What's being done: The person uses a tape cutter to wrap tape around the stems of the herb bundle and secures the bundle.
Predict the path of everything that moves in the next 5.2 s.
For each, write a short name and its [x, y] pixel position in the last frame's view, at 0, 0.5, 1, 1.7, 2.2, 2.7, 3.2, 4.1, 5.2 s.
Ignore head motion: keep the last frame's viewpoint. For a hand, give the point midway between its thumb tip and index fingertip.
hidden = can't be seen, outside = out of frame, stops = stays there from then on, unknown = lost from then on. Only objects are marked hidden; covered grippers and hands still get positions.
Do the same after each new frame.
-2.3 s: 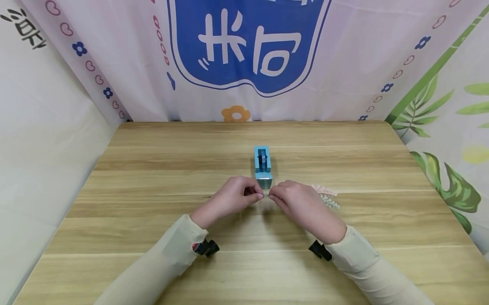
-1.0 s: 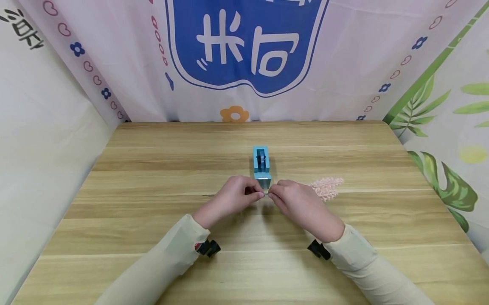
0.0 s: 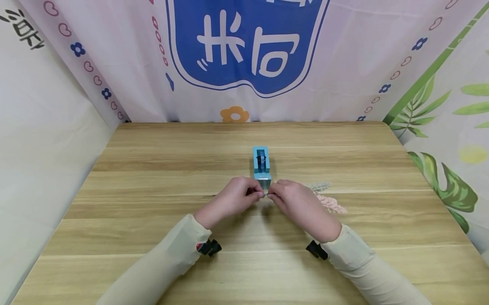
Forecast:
pink and green herb bundle: [322, 197] [320, 196] [319, 195] [318, 191] [318, 186] [320, 190] [319, 193] [314, 187] [314, 181]
right hand: [262, 197] [261, 196] [260, 196] [259, 193] [259, 193] [259, 192] [259, 191] stops

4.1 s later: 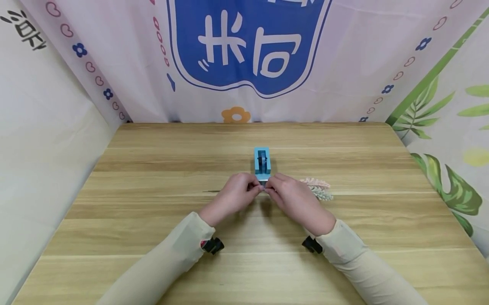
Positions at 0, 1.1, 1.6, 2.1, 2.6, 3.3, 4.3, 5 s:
left hand: [255, 190] [255, 190] [256, 188] [256, 187] [255, 187] [254, 187] [254, 167] [254, 168]

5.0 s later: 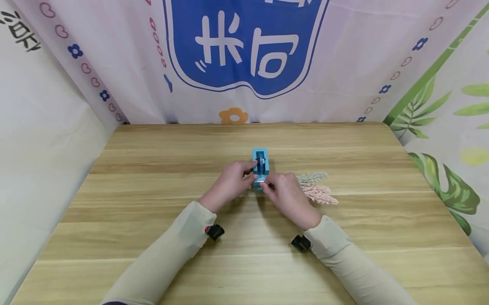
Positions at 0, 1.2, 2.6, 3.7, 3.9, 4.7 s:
left hand: [252, 169] [252, 168] [256, 188] [256, 188] [254, 190] [253, 198]
right hand: [257, 188] [258, 189] [261, 181] [257, 189] [256, 190] [256, 199]

